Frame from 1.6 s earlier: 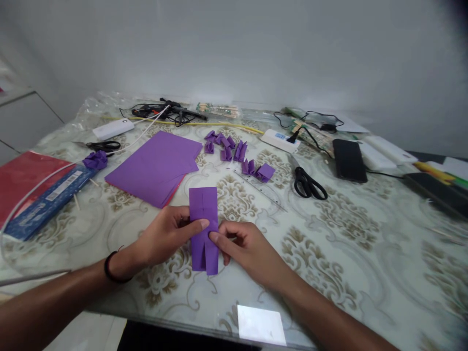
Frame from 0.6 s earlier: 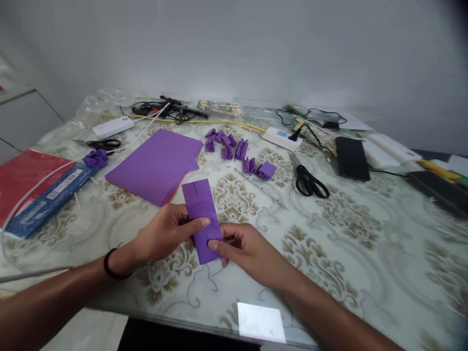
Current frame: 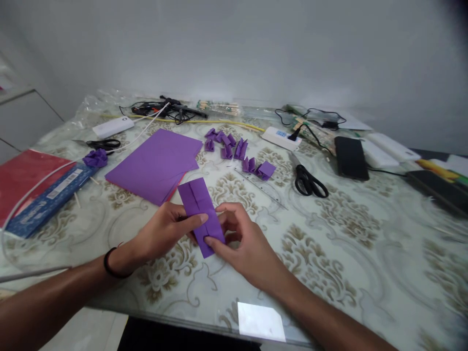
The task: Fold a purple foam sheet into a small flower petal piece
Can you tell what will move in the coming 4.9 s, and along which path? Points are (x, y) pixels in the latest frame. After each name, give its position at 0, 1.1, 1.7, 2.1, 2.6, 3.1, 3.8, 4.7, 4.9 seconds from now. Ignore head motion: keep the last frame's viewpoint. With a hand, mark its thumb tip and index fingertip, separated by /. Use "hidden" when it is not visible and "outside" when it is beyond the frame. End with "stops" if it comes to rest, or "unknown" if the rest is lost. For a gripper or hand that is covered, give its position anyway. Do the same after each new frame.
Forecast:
folded purple sheet: (202, 217) (206, 213) (214, 219) (214, 220) (212, 224) (207, 241) (206, 248) (199, 250) (202, 245)
left hand: (209, 216)/(207, 233) (194, 199)/(188, 182) (204, 215)/(204, 206) (200, 211)/(205, 206) (205, 222)/(209, 220) (210, 240)/(204, 243) (213, 241)/(191, 244) (214, 238)/(188, 239) (215, 241)/(188, 241)
right hand: (207, 238)/(212, 210) (222, 223)/(217, 203) (225, 216)/(222, 207) (227, 216)/(221, 207) (227, 216)/(219, 210) (222, 223)/(211, 210) (217, 221)/(221, 242) (215, 225)/(222, 246) (221, 219)/(223, 237)

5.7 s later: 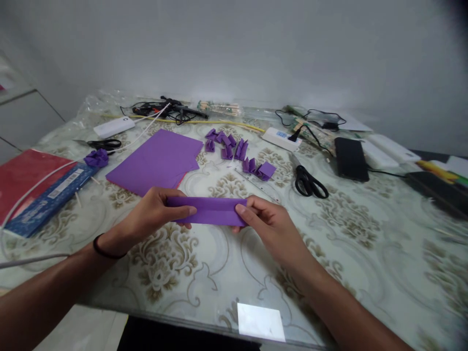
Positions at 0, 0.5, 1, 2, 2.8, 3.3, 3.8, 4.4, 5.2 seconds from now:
folded purple sheet: (211, 211) (199, 223) (204, 246) (205, 256) (207, 243) (204, 236) (204, 224) (201, 218) (206, 209)
left hand: (199, 211)/(191, 217) (204, 213)/(196, 229) (215, 236)/(217, 249) (219, 246)/(227, 253) (215, 242)/(209, 251) (213, 233)/(209, 245) (209, 225)/(206, 241) (209, 221)/(204, 237) (214, 230)/(210, 247)
right hand: (233, 205)/(241, 220) (206, 246)/(219, 261) (212, 230)/(221, 245) (220, 219)/(229, 247) (215, 225)/(224, 242) (211, 229)/(222, 247) (209, 231)/(222, 250) (210, 233)/(226, 251) (207, 241)/(221, 255)

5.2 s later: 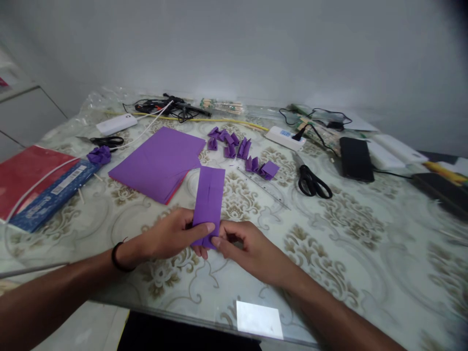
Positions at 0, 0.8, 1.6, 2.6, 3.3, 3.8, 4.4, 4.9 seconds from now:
folded purple sheet: (209, 207) (213, 246) (211, 223) (215, 248) (201, 222) (210, 243) (212, 234) (211, 234)
left hand: (217, 228)/(213, 245) (207, 271)/(188, 286) unknown
right hand: (210, 239)/(224, 253) (234, 223)/(250, 252) (227, 218)/(230, 234) (218, 235)/(221, 241) (237, 214)/(239, 220) (218, 233)/(219, 238) (231, 233)/(230, 235) (228, 223)/(227, 224)

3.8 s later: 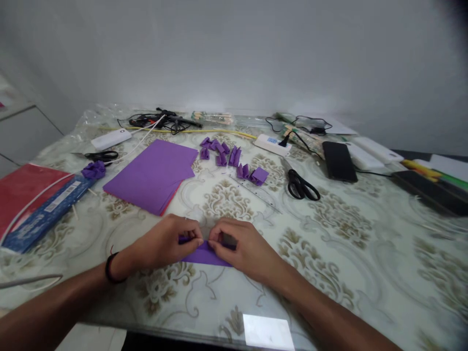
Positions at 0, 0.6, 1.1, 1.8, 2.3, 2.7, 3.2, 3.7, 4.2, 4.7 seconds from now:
folded purple sheet: (205, 253) (206, 244) (205, 244) (206, 243) (215, 236) (208, 251) (200, 252) (205, 255) (206, 280) (207, 261)
left hand: (197, 241)/(198, 248) (197, 234)/(198, 241) (196, 232)/(196, 238) (191, 233)/(195, 238) (185, 212)/(184, 212) (201, 245)/(199, 252) (207, 238)/(207, 241) (205, 234)/(198, 245) (201, 237)/(205, 243) (208, 243)/(206, 243)
right hand: (213, 242)/(214, 248) (225, 241)/(223, 244) (221, 231)/(220, 232) (216, 236)/(216, 244) (227, 227)/(227, 235) (213, 241)/(212, 241) (212, 237)/(215, 239) (212, 235)/(213, 235) (221, 245)/(216, 245) (215, 235)/(212, 229)

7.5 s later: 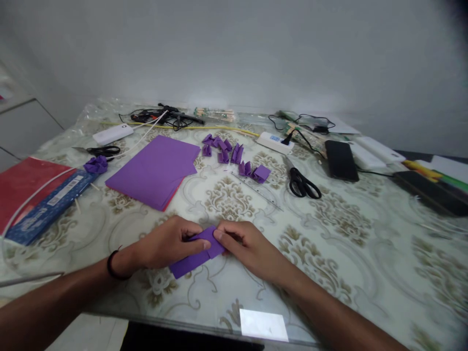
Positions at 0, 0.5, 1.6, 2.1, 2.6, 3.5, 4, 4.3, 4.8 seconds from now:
folded purple sheet: (197, 252) (193, 255) (200, 243) (199, 227) (203, 235) (206, 234) (209, 240) (210, 240) (210, 248)
left hand: (208, 242)/(184, 248) (210, 241)/(186, 244) (210, 230)/(199, 237) (201, 211)/(199, 221) (207, 220)/(208, 228) (208, 236)/(201, 227) (210, 237)/(206, 243) (211, 238)/(205, 244) (211, 239)/(196, 252)
right hand: (211, 232)/(225, 250) (212, 235)/(222, 254) (211, 231)/(219, 246) (217, 240)/(205, 225) (211, 252)/(193, 249) (208, 242)/(216, 252) (209, 244)/(224, 248) (211, 244)/(217, 231) (215, 232)/(227, 247)

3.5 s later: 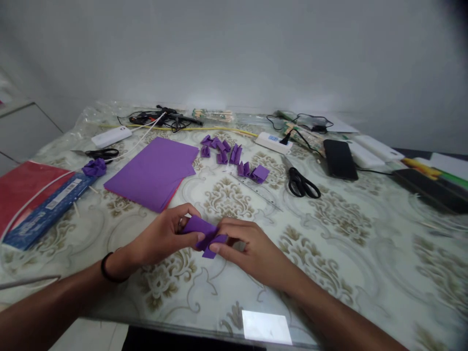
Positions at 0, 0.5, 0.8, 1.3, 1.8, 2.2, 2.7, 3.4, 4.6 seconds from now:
folded purple sheet: (205, 236) (208, 242) (209, 242) (210, 250) (210, 256) (209, 238) (204, 234) (201, 228) (207, 254)
left hand: (207, 238)/(200, 229) (209, 239)/(206, 245) (210, 240)/(204, 246) (211, 241)/(195, 255) (210, 245)/(187, 257) (203, 228)/(185, 244) unknown
right hand: (207, 244)/(216, 254) (209, 246)/(223, 250) (211, 246)/(217, 233) (214, 234)/(226, 249) (213, 236)/(221, 253) (208, 241)/(215, 253) (214, 229)/(221, 250) (216, 228)/(223, 251) (212, 235)/(236, 255)

